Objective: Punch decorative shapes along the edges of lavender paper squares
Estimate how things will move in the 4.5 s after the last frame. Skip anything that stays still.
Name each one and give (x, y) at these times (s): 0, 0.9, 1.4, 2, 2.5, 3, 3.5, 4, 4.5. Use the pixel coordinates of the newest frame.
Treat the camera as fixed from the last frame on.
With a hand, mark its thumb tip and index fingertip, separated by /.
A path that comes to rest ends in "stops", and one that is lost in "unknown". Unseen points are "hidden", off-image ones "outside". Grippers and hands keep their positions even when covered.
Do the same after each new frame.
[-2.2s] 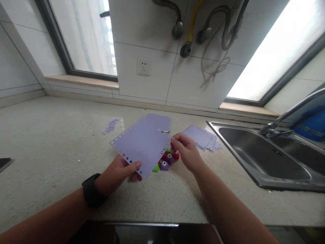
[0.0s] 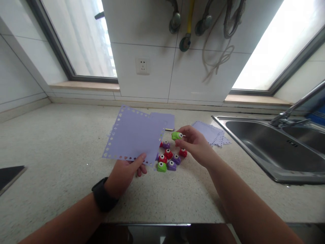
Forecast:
lavender paper sheet with punched border: (134, 136) (132, 136) (132, 136) (132, 136) (133, 136) (133, 136) (136, 139) (138, 150) (149, 154)
green craft punch: (177, 136) (167, 145) (166, 147) (166, 147) (166, 147) (166, 147) (164, 149) (167, 149) (173, 147)
left hand: (148, 154)/(144, 171) (144, 156)/(143, 173) (145, 157)/(142, 174) (145, 159)/(143, 176) (146, 160)/(143, 176) (147, 160)/(143, 177) (150, 162)/(147, 175) (156, 173)/(153, 173) (122, 156)/(148, 163)
right hand: (174, 141)/(177, 135) (166, 152)/(169, 142) (164, 154)/(170, 144) (165, 152)/(165, 143) (167, 149)/(165, 143) (166, 150)/(164, 144) (165, 152)/(165, 146) (167, 150)/(165, 143) (173, 149)/(169, 144)

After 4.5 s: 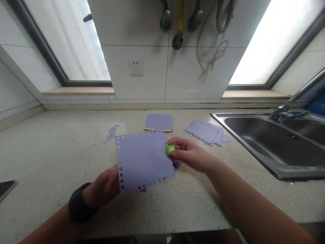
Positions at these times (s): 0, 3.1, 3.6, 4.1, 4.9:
lavender paper sheet with punched border: (144, 161) hidden (139, 165) (138, 165) (141, 165)
green craft punch: (170, 150) (179, 164) (176, 156) (175, 158) (175, 160)
right hand: (170, 153)/(166, 147) (177, 178)/(177, 158) (176, 159)/(172, 152) (175, 165)/(173, 153) (174, 167)/(171, 157)

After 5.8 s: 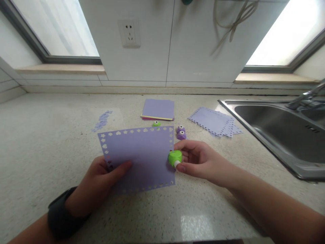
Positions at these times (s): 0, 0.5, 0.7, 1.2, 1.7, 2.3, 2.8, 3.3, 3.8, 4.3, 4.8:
right hand: (176, 168)/(172, 154) (176, 159)/(171, 157) (175, 157)/(171, 155) (175, 157)/(171, 155) (175, 156)/(171, 155) (174, 157)/(170, 154) (174, 158)/(170, 154) stops

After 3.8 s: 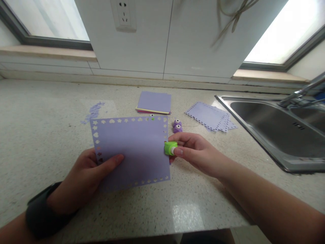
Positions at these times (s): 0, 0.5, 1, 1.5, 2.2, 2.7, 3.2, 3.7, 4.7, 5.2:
green craft punch: (171, 148) (170, 149) (169, 149) (168, 151) (169, 152) (169, 155) (171, 156) (172, 157) (171, 153) (175, 152)
right hand: (170, 150)/(167, 147) (171, 151)/(167, 147) (170, 153)/(165, 149) (168, 154)/(165, 152) (166, 160)/(163, 153) (164, 167)/(165, 158) (165, 169)/(170, 160) (166, 172)/(173, 160) (167, 159)/(170, 154) (174, 157)/(170, 150)

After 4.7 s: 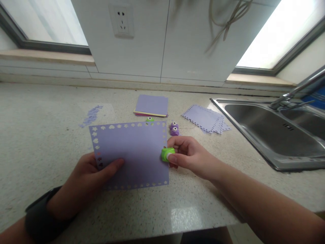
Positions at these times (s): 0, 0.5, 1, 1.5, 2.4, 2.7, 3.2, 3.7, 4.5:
lavender paper sheet with punched border: (132, 156) (129, 152) (126, 146) (126, 147) (125, 146) (126, 146) (109, 130) (94, 120) (105, 124)
green craft punch: (168, 155) (172, 154) (179, 136) (168, 136) (167, 143) stops
left hand: (124, 159)/(125, 157) (122, 153)/(123, 155) (118, 147)/(121, 140) (118, 149)/(122, 139) (116, 149)/(121, 139) (117, 150)/(121, 139) (107, 139)/(106, 133) (93, 130)/(89, 127) (97, 131)/(99, 123)
right hand: (164, 161)/(167, 156) (170, 159)/(167, 152) (177, 137)/(175, 136) (167, 137)/(165, 132) (175, 132)/(171, 132) (175, 132)/(172, 133) (182, 126)/(179, 124) (177, 129)/(174, 127) (140, 131)/(139, 125)

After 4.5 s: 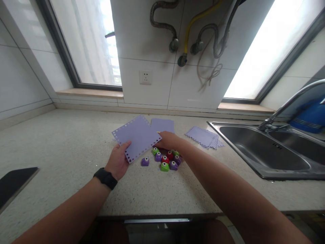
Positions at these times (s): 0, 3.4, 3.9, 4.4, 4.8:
lavender paper sheet with punched border: (137, 138) hidden (140, 155) (148, 148) (147, 150)
right hand: (156, 145)/(155, 140) (174, 157)/(173, 146) (171, 159)/(170, 148) (173, 149)/(169, 151) (174, 145)/(171, 149)

